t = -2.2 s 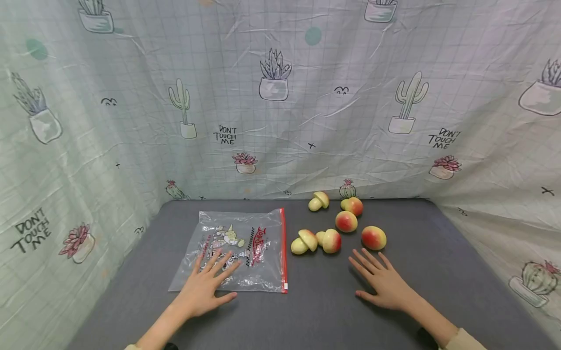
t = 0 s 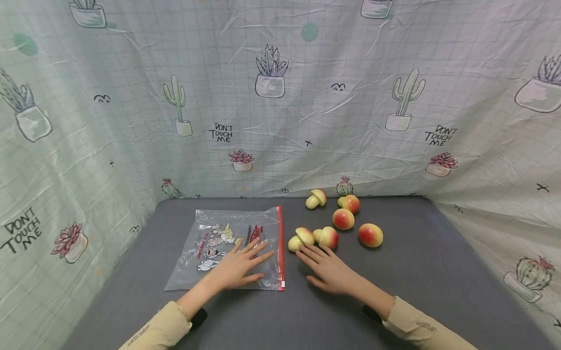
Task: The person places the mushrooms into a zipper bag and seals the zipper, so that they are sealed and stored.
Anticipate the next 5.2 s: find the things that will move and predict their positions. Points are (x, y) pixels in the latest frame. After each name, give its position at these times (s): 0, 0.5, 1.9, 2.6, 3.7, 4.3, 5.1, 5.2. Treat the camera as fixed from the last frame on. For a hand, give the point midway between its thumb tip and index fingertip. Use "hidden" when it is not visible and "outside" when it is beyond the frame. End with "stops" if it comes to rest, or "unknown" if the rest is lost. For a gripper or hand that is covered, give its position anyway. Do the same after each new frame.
right hand: (300, 267) (294, 261) (286, 268) (284, 272) stops

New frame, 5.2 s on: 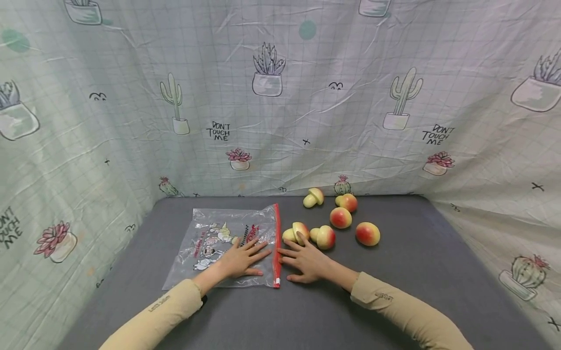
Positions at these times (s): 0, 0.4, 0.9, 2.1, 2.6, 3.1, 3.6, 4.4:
left hand: (264, 264) (262, 264) (258, 264) (246, 259) (250, 258) stops

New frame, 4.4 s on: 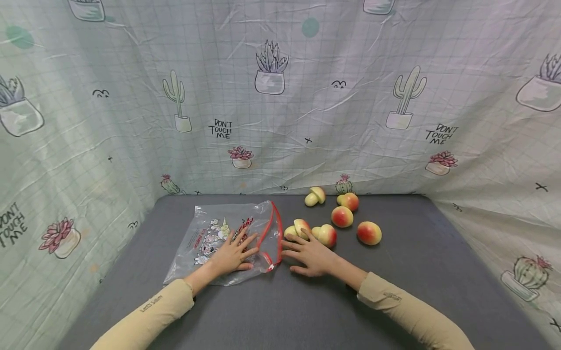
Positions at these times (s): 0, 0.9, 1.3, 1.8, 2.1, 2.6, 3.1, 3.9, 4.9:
right hand: (284, 263) (294, 236) (296, 231) (294, 229) (292, 228) (293, 231) (295, 232) (295, 233) (288, 234)

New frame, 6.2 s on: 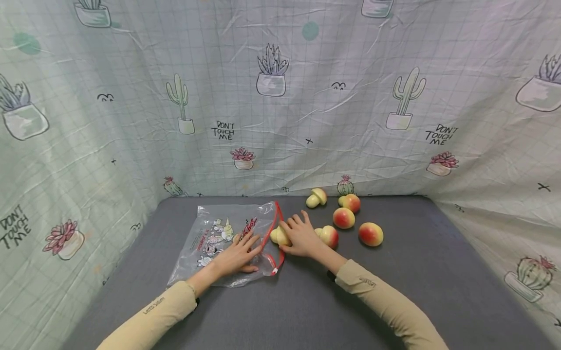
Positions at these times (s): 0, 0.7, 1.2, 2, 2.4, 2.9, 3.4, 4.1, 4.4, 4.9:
yellow and red toy mushroom: (282, 234) (280, 233) (277, 233) (277, 234) (276, 234) (277, 234) (276, 235) (273, 236) stops
right hand: (278, 236) (275, 233) (272, 232) (275, 234) (275, 234) (274, 234) (274, 234) (268, 238) stops

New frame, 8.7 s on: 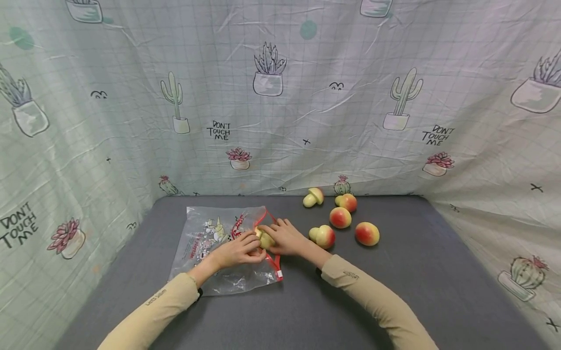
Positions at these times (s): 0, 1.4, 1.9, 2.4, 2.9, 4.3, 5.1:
yellow and red toy mushroom: (266, 237) (265, 232) (264, 230) (263, 229) (261, 231) (267, 227) (263, 225)
left hand: (259, 252) (260, 252) (258, 259) (261, 266) (258, 268) (260, 271) (267, 271)
right hand: (259, 239) (267, 232) (268, 236) (269, 236) (268, 234) (280, 241) (273, 238)

